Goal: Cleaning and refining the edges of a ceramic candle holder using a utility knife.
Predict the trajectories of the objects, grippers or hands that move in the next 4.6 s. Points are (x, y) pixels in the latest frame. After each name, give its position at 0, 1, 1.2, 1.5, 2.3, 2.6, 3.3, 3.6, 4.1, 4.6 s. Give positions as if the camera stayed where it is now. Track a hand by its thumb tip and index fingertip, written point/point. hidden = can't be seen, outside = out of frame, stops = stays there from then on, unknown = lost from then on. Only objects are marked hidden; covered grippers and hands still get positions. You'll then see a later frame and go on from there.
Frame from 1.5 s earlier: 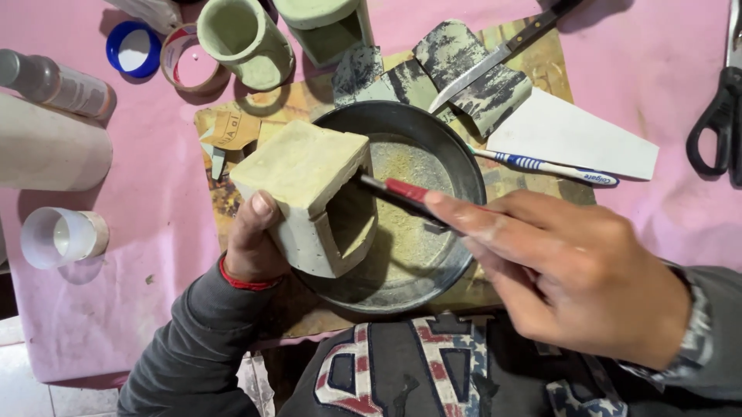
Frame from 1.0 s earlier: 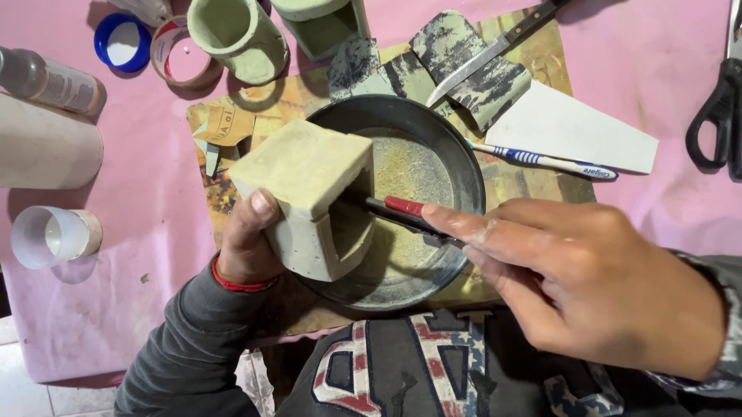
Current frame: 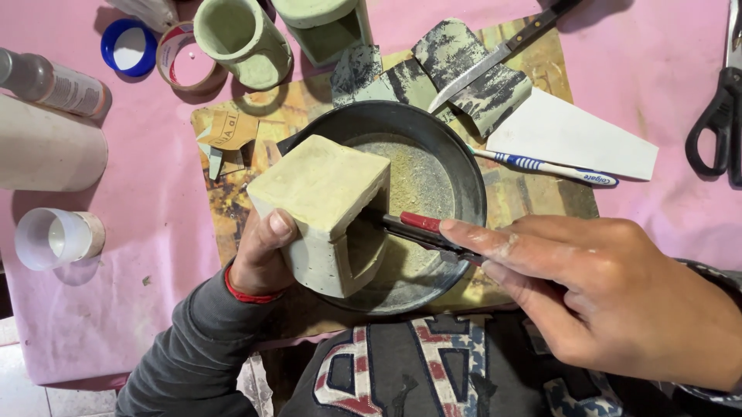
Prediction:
square pale ceramic candle holder: (321, 214) (323, 214) (327, 213) (323, 212) (323, 212) (326, 214) (329, 221) (336, 208) stops
red and black utility knife: (441, 236) (437, 235) (441, 236) (447, 235) (451, 238) (564, 206) (503, 230) (479, 212) (484, 187) (469, 185)
left hand: (277, 221)/(330, 155) (280, 193)/(337, 150) (284, 197)/(335, 153) (281, 203)/(335, 148) (265, 189)/(336, 144) (259, 152)/(326, 148) (278, 173)/(328, 166) (294, 176)/(343, 168) (307, 189)/(351, 179) (311, 195)/(350, 171)
right hand: (504, 284)/(453, 227) (493, 286)/(447, 233) (501, 281)/(454, 229) (507, 276)/(463, 225) (519, 283)/(483, 233) (629, 237)/(603, 180) (516, 266)/(510, 238) (473, 235)/(492, 204) (421, 185)/(461, 189) (395, 178)/(445, 192)

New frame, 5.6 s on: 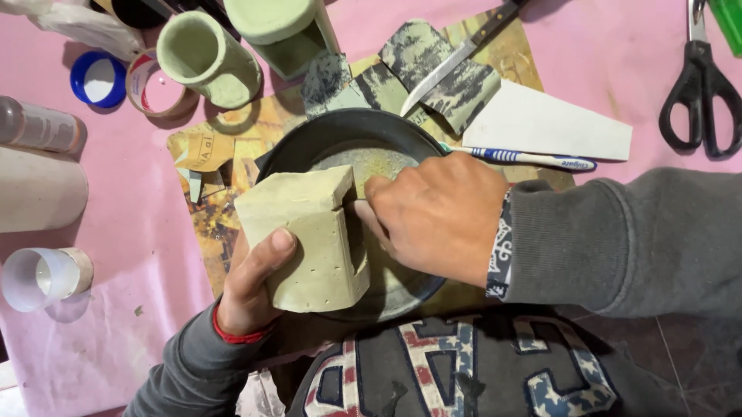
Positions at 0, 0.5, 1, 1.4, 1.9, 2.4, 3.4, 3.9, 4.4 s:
square pale ceramic candle holder: (305, 237) (303, 238) (309, 240) (299, 231) (300, 238) (288, 236) (280, 256) (284, 257) (306, 247)
red and black utility knife: (429, 208) (431, 224) (439, 224) (462, 218) (449, 219) (481, 201) (443, 245) (449, 235) (448, 211)
left hand: (287, 231)/(314, 187) (278, 245)/(303, 184) (287, 267)/(306, 177) (270, 253)/(292, 187) (280, 260)/(295, 179) (241, 244)/(283, 174) (178, 229)/(297, 166) (195, 254)/(313, 168) (240, 205)/(313, 179)
right hand: (359, 212)/(400, 210) (361, 236)/(403, 234) (371, 237)/(413, 235) (373, 237)/(421, 233) (365, 237)/(400, 228) (407, 231)/(434, 205) (435, 257)/(456, 251) (443, 246)/(452, 239) (436, 228)/(446, 205)

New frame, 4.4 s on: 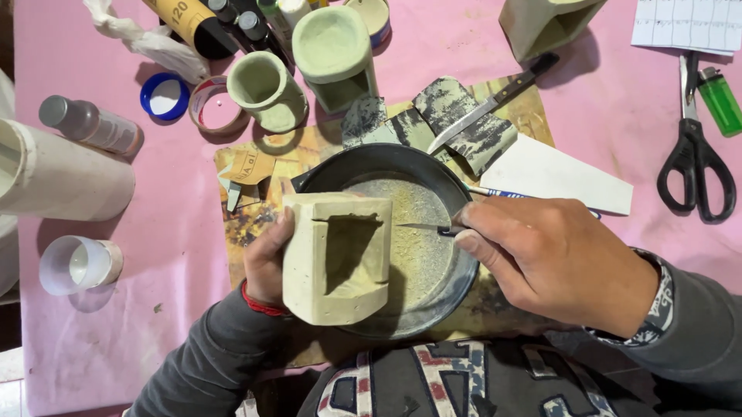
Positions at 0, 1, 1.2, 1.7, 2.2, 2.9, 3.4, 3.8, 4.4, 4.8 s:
red and black utility knife: (475, 232) (511, 176) (512, 171) (509, 194) (503, 177) (512, 198) (512, 190) (514, 199) (514, 189) (513, 197)
left hand: (288, 212)/(347, 200) (305, 217)/(349, 215) (309, 219)/(349, 218) (302, 217)/(343, 217) (306, 218)/(348, 220) (307, 216)/(349, 219) (307, 217)/(345, 220) (307, 215)/(350, 220) (298, 213)/(345, 214) (298, 210)/(348, 211)
right hand: (465, 245)/(473, 227) (410, 280)/(437, 202) (407, 267)/(436, 200) (392, 271)/(452, 219) (393, 278)/(431, 201) (398, 271)/(453, 218) (393, 273)/(448, 212) (396, 260)/(453, 224) (390, 283)/(456, 213) (394, 243)/(451, 221)

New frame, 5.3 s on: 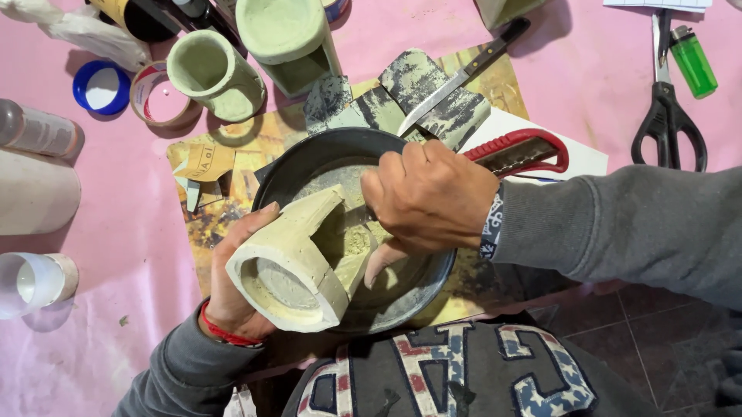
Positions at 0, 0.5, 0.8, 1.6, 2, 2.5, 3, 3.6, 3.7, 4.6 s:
square pale ceramic candle holder: (299, 259) (301, 259) (297, 258) (297, 264) (311, 262) (286, 238) (281, 201) (230, 222) (233, 224) (253, 213)
red and black utility knife: (481, 163) (485, 158) (481, 175) (475, 160) (520, 170) (495, 188) (409, 212) (400, 205) (403, 226) (404, 268)
left hand: (265, 207)/(317, 208) (266, 210)/(317, 210) (263, 210)/(311, 210) (263, 210)/(321, 206) (318, 268)/(287, 203) (259, 172)/(301, 188) (172, 152)/(280, 157) (180, 288)/(236, 179) (197, 299)/(218, 180) (292, 288)/(285, 242)
right hand: (362, 272)/(412, 196) (359, 271)/(411, 191) (369, 238)/(418, 207) (367, 240)/(412, 183) (417, 216)/(411, 199) (418, 223)/(428, 200) (340, 285)/(326, 154) (372, 210)/(370, 222) (366, 215)/(395, 242) (350, 254)/(377, 270)

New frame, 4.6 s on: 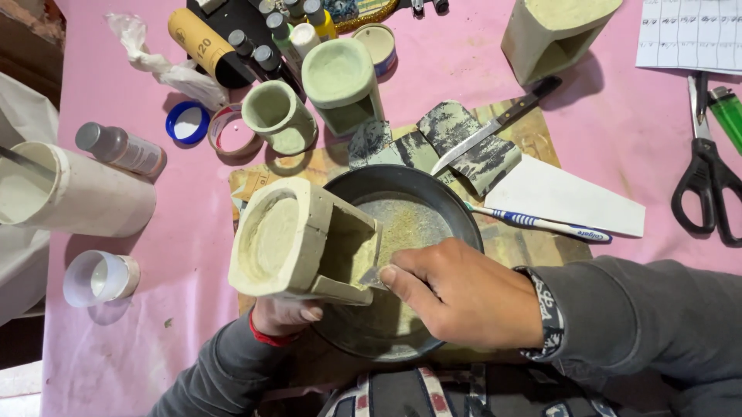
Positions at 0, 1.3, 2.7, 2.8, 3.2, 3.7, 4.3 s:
red and black utility knife: (435, 295) (432, 289) (449, 304) (451, 314) (451, 317) (448, 302) (440, 262)
left hand: (330, 314)/(328, 270) (312, 301)/(308, 239) (325, 302)/(326, 251) (326, 303)/(321, 248) (328, 303)/(320, 247) (323, 311)/(332, 269) (313, 312)/(324, 256)
right hand: (389, 277)/(411, 296) (387, 263)/(409, 281) (382, 255)/(410, 284) (383, 266)/(411, 291) (382, 272)/(409, 292) (383, 253)/(413, 285) (390, 241)/(411, 251)

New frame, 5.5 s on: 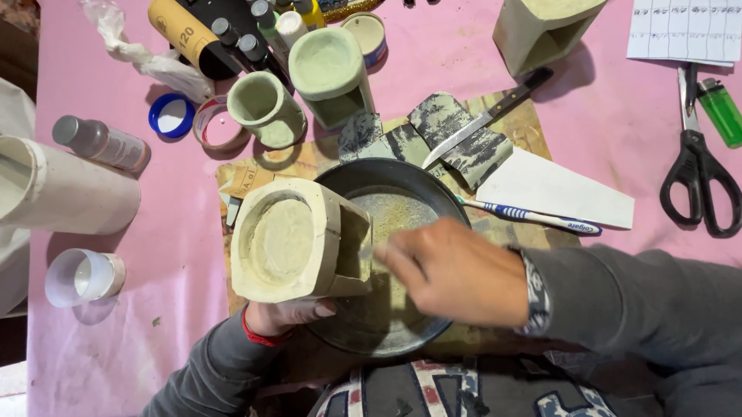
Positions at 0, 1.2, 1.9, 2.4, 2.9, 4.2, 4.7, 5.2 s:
square pale ceramic candle holder: (299, 241) (306, 240) (310, 239) (302, 236) (307, 235) (345, 263) (295, 248) (299, 238)
red and black utility knife: (438, 276) (436, 261) (441, 294) (435, 262) (436, 257) (464, 262) (460, 237) (440, 254)
left hand: (334, 322)/(353, 286) (333, 316)/(325, 238) (336, 315)/(323, 225) (326, 312)/(317, 235) (333, 312)/(319, 223) (352, 292)/(325, 218) (314, 324)/(312, 232) (251, 269)/(307, 200)
right hand: (378, 257)/(413, 278) (376, 242)/(406, 262) (377, 268)/(401, 284) (373, 246)/(400, 264) (377, 238)/(406, 258) (412, 251)/(426, 251) (431, 273)/(400, 246) (406, 262)/(437, 260)

